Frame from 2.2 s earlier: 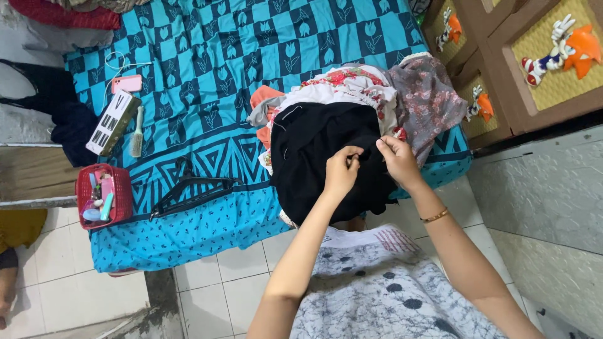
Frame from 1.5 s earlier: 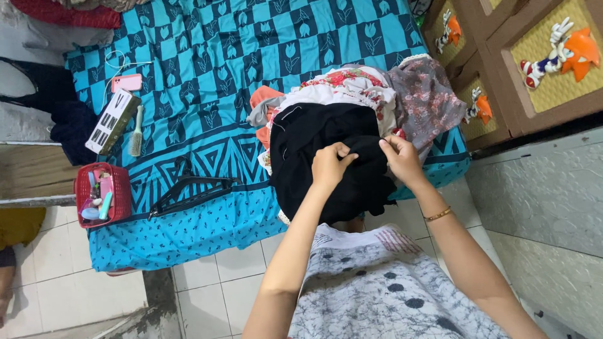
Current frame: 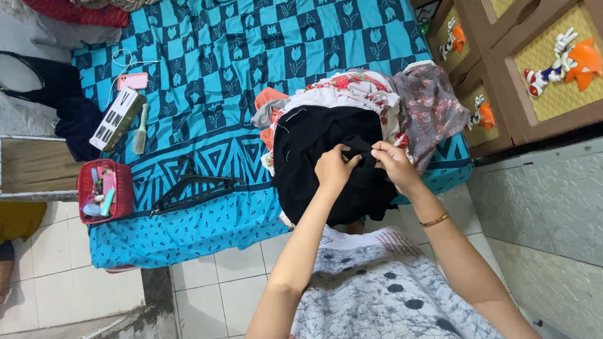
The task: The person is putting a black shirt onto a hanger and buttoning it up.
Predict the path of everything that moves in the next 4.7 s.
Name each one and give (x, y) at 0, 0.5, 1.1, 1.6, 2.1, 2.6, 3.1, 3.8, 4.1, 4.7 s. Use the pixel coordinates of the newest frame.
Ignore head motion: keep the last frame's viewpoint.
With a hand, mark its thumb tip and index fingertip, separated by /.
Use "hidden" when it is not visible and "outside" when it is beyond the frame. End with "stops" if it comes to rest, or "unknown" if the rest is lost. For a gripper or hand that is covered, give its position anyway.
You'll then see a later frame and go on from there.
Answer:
left hand: (358, 158)/(347, 150) (361, 160)/(357, 155) (355, 158)/(344, 155) (362, 143)/(351, 140) (351, 140)/(348, 134) (359, 165)/(363, 156) (358, 159)/(352, 156) (347, 146)/(349, 143) (353, 162)/(351, 150) (352, 158)/(344, 154)
right hand: (373, 151)/(371, 154) (379, 149)/(376, 150) (385, 141)/(385, 143) (368, 157)/(370, 151) (364, 153)/(366, 148) (378, 143)/(375, 143) (376, 144)/(375, 144) (365, 153)/(364, 144) (367, 154)/(363, 143) (371, 152)/(369, 142)

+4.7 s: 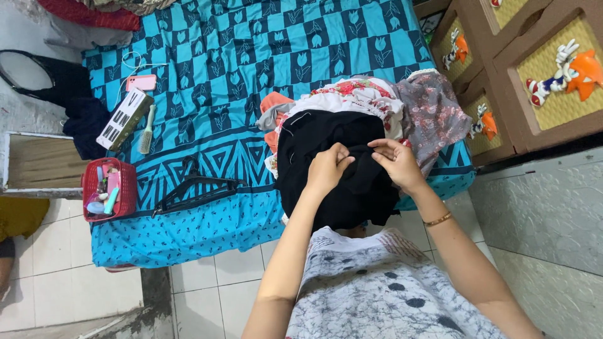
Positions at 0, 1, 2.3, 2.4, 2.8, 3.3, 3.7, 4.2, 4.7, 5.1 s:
black shirt: (334, 167) (334, 166) (331, 167) (336, 166) (344, 163) (350, 161) (332, 162) (320, 155) (312, 158) (314, 154)
left hand: (354, 160)/(346, 156) (351, 153)/(347, 138) (379, 147)/(372, 138) (400, 159)/(396, 147) (360, 178)/(359, 163) (312, 202)/(313, 195) (282, 206)/(278, 198) (287, 192)/(282, 185) (319, 201)/(316, 197) (293, 167)/(282, 162)
right hand: (373, 155)/(371, 145) (373, 150)/(368, 144) (373, 180)/(381, 162) (368, 176)/(373, 158) (428, 107)/(427, 103) (433, 114)/(435, 114) (338, 168)/(339, 156) (295, 163)/(285, 150) (289, 116)/(291, 118) (291, 115)/(292, 116)

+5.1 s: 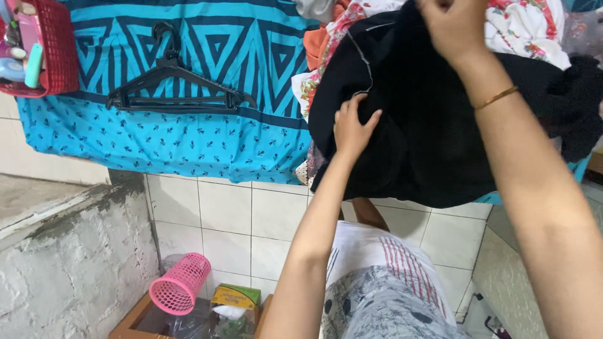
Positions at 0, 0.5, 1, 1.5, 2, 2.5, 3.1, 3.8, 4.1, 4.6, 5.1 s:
black shirt: (429, 108) (444, 110) (449, 110) (451, 117) (459, 117) (461, 115) (460, 116) (466, 113) (475, 111) (477, 117) (471, 121)
left hand: (377, 111)/(360, 94) (380, 100)/(379, 95) (345, 91)/(344, 83) (320, 91)/(323, 87) (361, 112)/(361, 97) (353, 85)/(357, 66) (389, 115)/(380, 112) (388, 113)/(383, 110) (382, 112)/(378, 108) (394, 123)/(392, 117) (369, 115)/(380, 115)
right hand: (424, 3)/(423, 6) (389, 100)/(394, 93) (405, 110)/(410, 103) (472, 136)/(469, 131) (447, 118)/(448, 107) (430, 112)/(433, 106) (452, 120)/(455, 120) (451, 126)/(454, 124) (424, 130)/(428, 121) (413, 116)/(416, 105) (389, 132)/(393, 116)

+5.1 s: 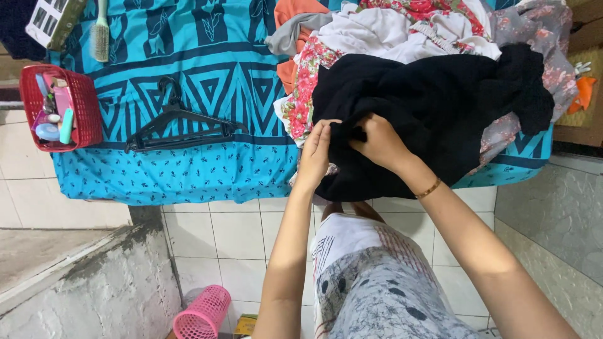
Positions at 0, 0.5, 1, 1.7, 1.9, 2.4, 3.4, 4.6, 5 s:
black shirt: (415, 120) (407, 117) (412, 140) (429, 178) (432, 184) (428, 197) stops
left hand: (330, 127)/(340, 126) (309, 117)/(316, 116) (344, 151)/(348, 148) (378, 173)/(373, 169) (374, 180)/(367, 175) (366, 160)/(360, 157) (374, 181)/(369, 173) (374, 157)/(367, 155) (370, 169)/(364, 158)
right hand: (353, 140)/(353, 126) (353, 137)/(371, 131) (372, 126)/(385, 140) (394, 153)/(391, 165) (402, 141)/(402, 152) (385, 182)/(390, 167) (392, 168)/(396, 175) (380, 180)/(394, 177) (385, 181)/(394, 180)

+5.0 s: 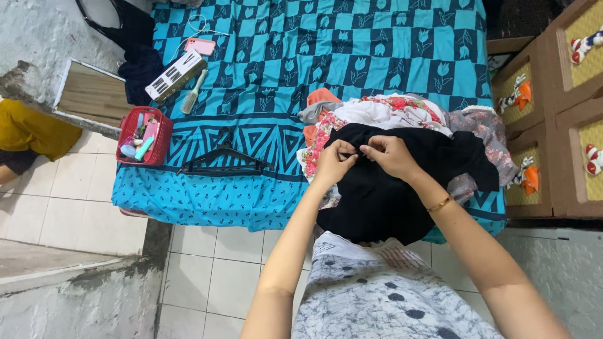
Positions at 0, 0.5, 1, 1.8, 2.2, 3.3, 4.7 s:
left hand: (355, 156)/(351, 149) (354, 151)/(353, 146) (349, 139)/(348, 139) (356, 152)/(354, 149) (350, 156)/(349, 148) (347, 137)/(333, 143) (344, 141)/(345, 138)
right hand: (363, 148)/(369, 155) (368, 147)/(372, 156) (367, 153)/(371, 145) (364, 133)/(367, 141) (363, 133)/(363, 143) (361, 149)/(362, 146) (361, 153)/(360, 141)

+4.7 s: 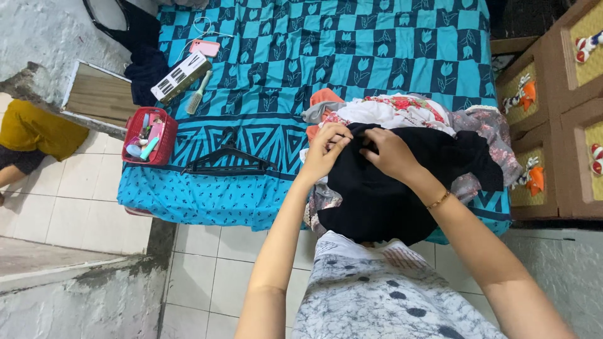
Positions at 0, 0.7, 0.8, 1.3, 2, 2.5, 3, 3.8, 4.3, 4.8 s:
left hand: (347, 140)/(348, 137) (343, 132)/(349, 122) (345, 136)/(353, 125) (352, 161)/(354, 152) (353, 161)/(350, 151) (354, 148)/(352, 148) (353, 141)/(348, 140) (351, 145)/(351, 139) (359, 163)/(355, 153) (356, 143)/(344, 132)
right hand: (363, 152)/(363, 141) (365, 138)/(363, 133) (366, 139)/(364, 134) (369, 144)/(365, 140) (364, 156)/(359, 152) (373, 152)/(365, 149) (377, 148)/(371, 144) (371, 145)/(367, 141) (372, 144)/(367, 141) (371, 148)/(376, 133)

